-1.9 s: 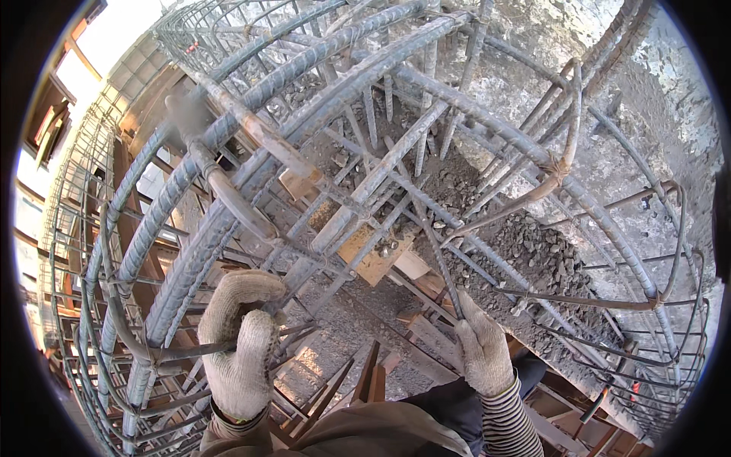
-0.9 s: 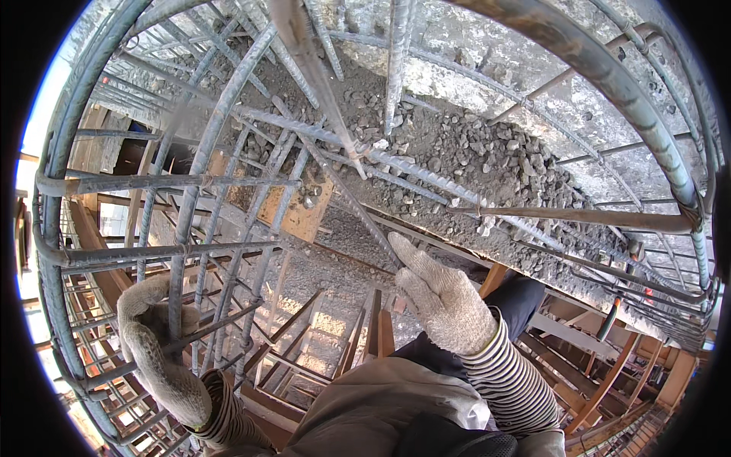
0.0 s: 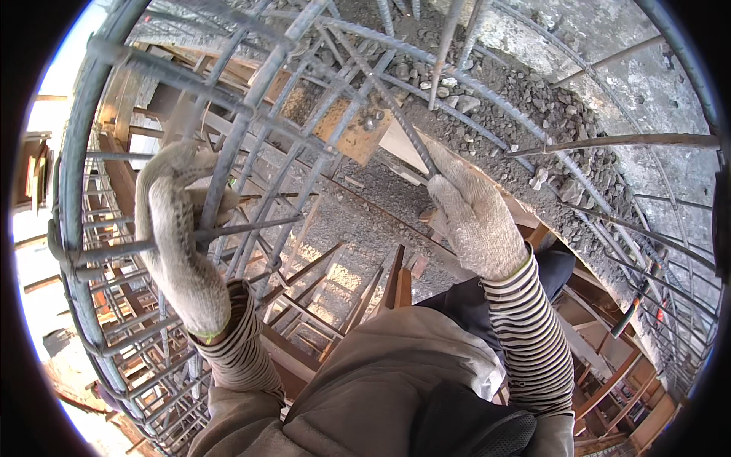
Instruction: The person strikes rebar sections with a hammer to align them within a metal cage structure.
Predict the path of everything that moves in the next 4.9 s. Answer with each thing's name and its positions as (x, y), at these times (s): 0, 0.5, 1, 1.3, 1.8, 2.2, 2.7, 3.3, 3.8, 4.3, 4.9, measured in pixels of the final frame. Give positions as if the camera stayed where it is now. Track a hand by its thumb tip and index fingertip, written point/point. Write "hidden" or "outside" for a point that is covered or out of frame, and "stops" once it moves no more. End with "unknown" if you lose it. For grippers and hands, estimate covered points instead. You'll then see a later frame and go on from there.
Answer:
ribbed steel rod with flattened head: (413, 137) (424, 146) (415, 145) (411, 149) (396, 153) (413, 129) (523, 199) (362, 120) (334, 145) (541, 223) (581, 166)
hammer with orange and black handle: (627, 314) (627, 314) (627, 314) (627, 314) (627, 314) (627, 314) (627, 314) (627, 314) (648, 272) (636, 311) (604, 402)
left hand: (160, 182)/(186, 151) (213, 164)/(190, 152) (253, 178)/(211, 166) (244, 175)/(218, 176) (483, 363)/(488, 296) (506, 285)/(502, 269) (666, 146)/(545, 150) (470, 43)/(417, 21) (428, 78)/(395, 61) (582, 195)/(515, 174) (622, 129)/(550, 101)
right hand: (442, 184)/(437, 152) (440, 167)/(428, 143) (445, 192)/(439, 158) (438, 176)/(425, 148) (433, 123)/(419, 108) (484, 121)/(458, 118) (619, 328)/(618, 307) (658, 314)/(667, 324) (634, 287)/(642, 292) (621, 310)/(616, 314) (569, 385)/(569, 372)

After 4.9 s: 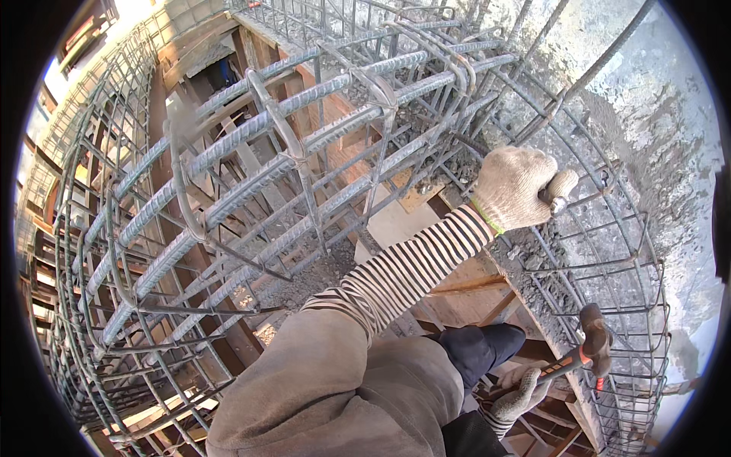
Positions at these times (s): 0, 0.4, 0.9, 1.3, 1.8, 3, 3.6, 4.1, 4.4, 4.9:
ribbed steel rod with flattened head: (548, 200) (549, 201) (547, 199) (538, 191) (534, 198) (507, 199) (477, 209) (484, 243) (490, 251) (500, 237)
hammer with orange and black handle: (577, 356) (625, 409) (632, 435) (666, 390) (639, 340) (609, 287) (591, 317) (553, 363) (526, 365) (512, 358)
left hand: (561, 189)/(542, 180) (560, 189)/(541, 182) (558, 186)/(541, 183) (555, 180)/(534, 181) (545, 193)/(532, 186) (512, 209)/(505, 196) (513, 237)/(496, 235) (496, 312)/(507, 295) (505, 275)/(509, 262) (516, 248)/(510, 241)
right hand: (542, 372)/(539, 369) (587, 373)/(572, 361) (629, 434)/(618, 406) (648, 402)/(633, 377) (618, 365)/(587, 342) (590, 321)/(550, 332) (579, 352)/(550, 331) (524, 382)/(512, 373) (516, 379)/(483, 384) (501, 375)/(476, 372)

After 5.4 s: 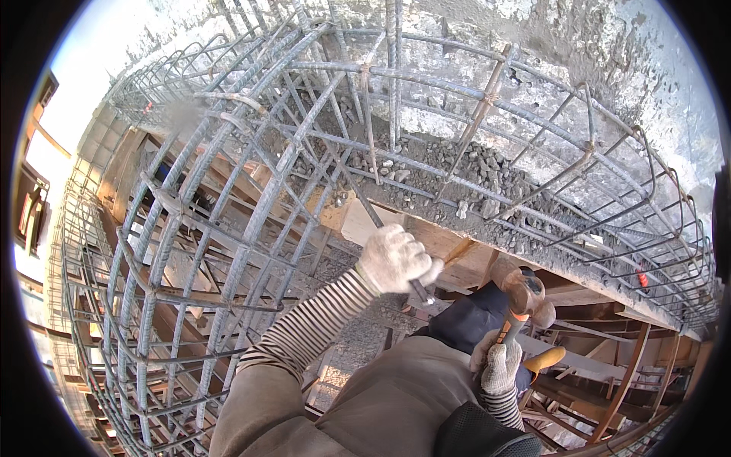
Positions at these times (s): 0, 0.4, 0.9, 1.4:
ribbed steel rod with flattened head: (382, 227) (444, 230) (461, 174) (442, 172)
left hand: (438, 266)/(416, 271) (569, 355)/(574, 331) (487, 153)/(460, 167) (468, 155)/(438, 168)

